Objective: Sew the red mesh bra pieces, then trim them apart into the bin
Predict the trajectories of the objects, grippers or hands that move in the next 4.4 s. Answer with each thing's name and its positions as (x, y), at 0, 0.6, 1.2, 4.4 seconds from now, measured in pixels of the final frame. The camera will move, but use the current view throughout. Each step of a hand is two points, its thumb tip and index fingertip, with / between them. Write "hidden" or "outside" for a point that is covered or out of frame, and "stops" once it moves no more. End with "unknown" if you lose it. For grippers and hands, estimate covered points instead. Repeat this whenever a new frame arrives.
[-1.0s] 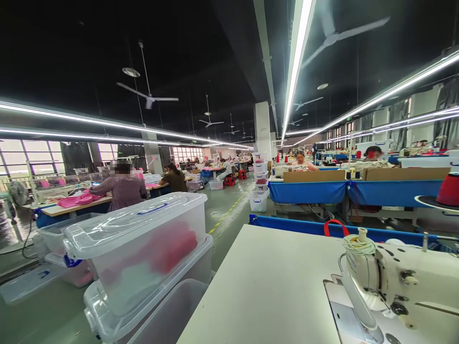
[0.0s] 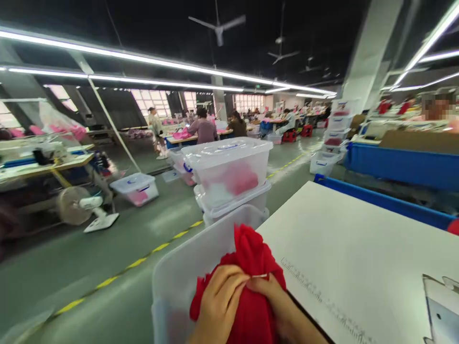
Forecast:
bundle of red mesh pieces: (244, 287) (236, 296) (235, 300) (222, 282)
white tie string: (258, 276) (250, 278) (247, 288) (201, 277)
left hand: (238, 280)/(246, 280) (243, 281)/(248, 284) (240, 291)/(236, 295) (201, 265)/(193, 281)
right hand: (249, 274)/(240, 267) (235, 292)/(235, 287) (231, 297)/(237, 300) unknown

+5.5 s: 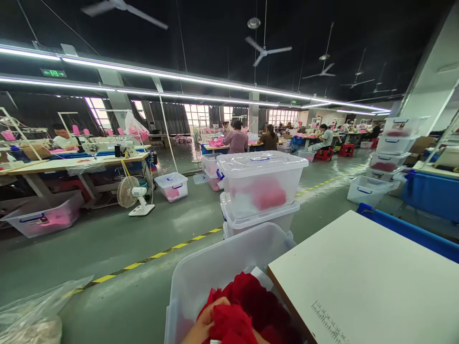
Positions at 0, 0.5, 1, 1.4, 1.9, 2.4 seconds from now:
bundle of red mesh pieces: (240, 313) (246, 319) (253, 324) outside outside outside
white tie string: hidden hidden hidden (230, 317) (223, 301) (223, 309)

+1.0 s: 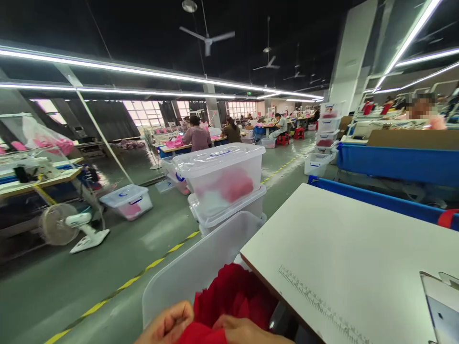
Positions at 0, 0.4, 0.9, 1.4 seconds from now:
bundle of red mesh pieces: (226, 308) (219, 340) (214, 339) (218, 332)
white tie string: hidden (200, 313) (192, 301) (192, 309)
left hand: (195, 310)/(189, 328) (198, 292)/(194, 306) (196, 281)/(200, 291) (189, 287)/(188, 306)
right hand: outside/(200, 341) outside outside (238, 337)/(220, 336)

